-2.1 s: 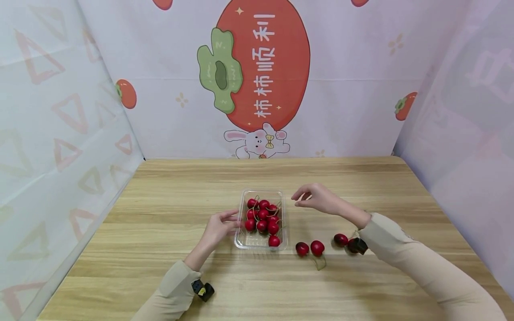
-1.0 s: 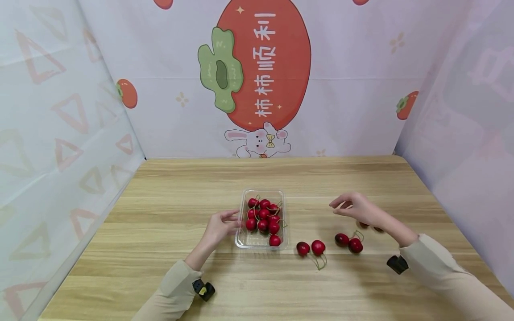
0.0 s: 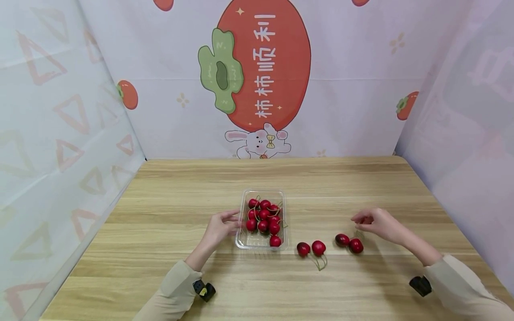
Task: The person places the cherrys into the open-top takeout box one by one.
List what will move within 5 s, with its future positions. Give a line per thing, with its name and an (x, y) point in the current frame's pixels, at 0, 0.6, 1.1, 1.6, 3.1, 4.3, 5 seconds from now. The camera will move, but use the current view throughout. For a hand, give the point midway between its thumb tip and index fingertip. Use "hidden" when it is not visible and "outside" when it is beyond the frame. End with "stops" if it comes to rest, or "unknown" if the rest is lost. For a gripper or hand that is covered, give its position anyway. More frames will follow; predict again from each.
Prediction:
pair of red cherries: (349, 243) (349, 243) (349, 243) (350, 242) (354, 247) (350, 236) (343, 225)
right hand: (355, 225) (361, 233) (361, 235) (361, 235) (360, 232) (358, 220) (350, 210)

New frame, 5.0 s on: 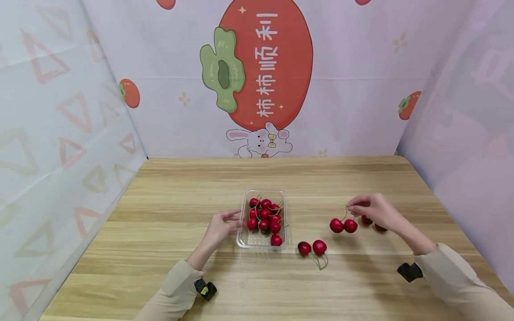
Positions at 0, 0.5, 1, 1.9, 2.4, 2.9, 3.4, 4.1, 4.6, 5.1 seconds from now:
pair of red cherries: (344, 225) (331, 218) (320, 215) (304, 212) (295, 210) (283, 210) (273, 211) (263, 216) (260, 222) (259, 225)
right hand: (351, 209) (338, 204) (326, 199) (309, 196) (300, 195) (286, 194) (276, 195) (265, 201) (261, 206) (259, 211)

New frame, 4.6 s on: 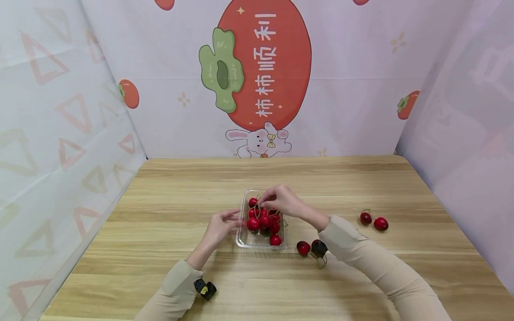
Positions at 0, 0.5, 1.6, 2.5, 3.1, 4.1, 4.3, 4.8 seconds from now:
pair of red cherries: (259, 222) (258, 224) (257, 232) (257, 237) stops
right hand: (260, 206) (258, 211) (257, 220) (259, 223) (267, 217) (294, 226) (299, 230) (309, 239)

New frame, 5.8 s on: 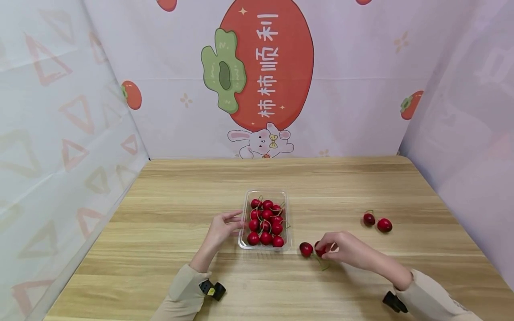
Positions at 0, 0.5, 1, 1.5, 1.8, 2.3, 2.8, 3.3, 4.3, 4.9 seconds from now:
pair of red cherries: (313, 250) (313, 250) (313, 250) (313, 250) (313, 249) (312, 247) (311, 243) (310, 239) (311, 233) (309, 224)
right hand: (320, 256) (323, 265) (325, 269) (325, 271) (325, 270) (325, 268) (323, 262) (320, 254) (318, 231) (317, 220)

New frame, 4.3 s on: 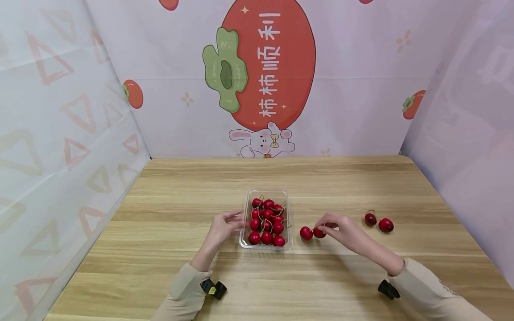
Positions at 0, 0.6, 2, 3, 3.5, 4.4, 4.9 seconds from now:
pair of red cherries: (312, 233) (311, 224) (293, 206) (276, 204) (271, 208) (269, 210) (268, 211)
right hand: (319, 231) (318, 220) (300, 199) (282, 196) (278, 198) (275, 202) (276, 203)

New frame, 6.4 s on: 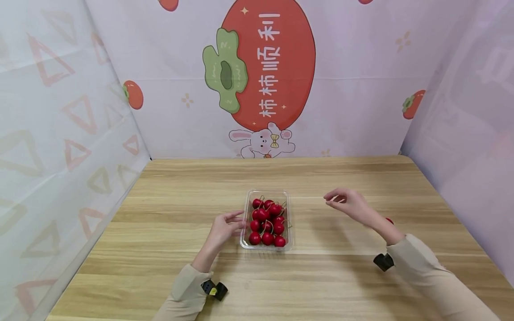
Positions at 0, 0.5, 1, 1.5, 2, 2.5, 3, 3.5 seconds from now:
right hand: (327, 202) (346, 201) (363, 200) (374, 202) (378, 206) (377, 210) stops

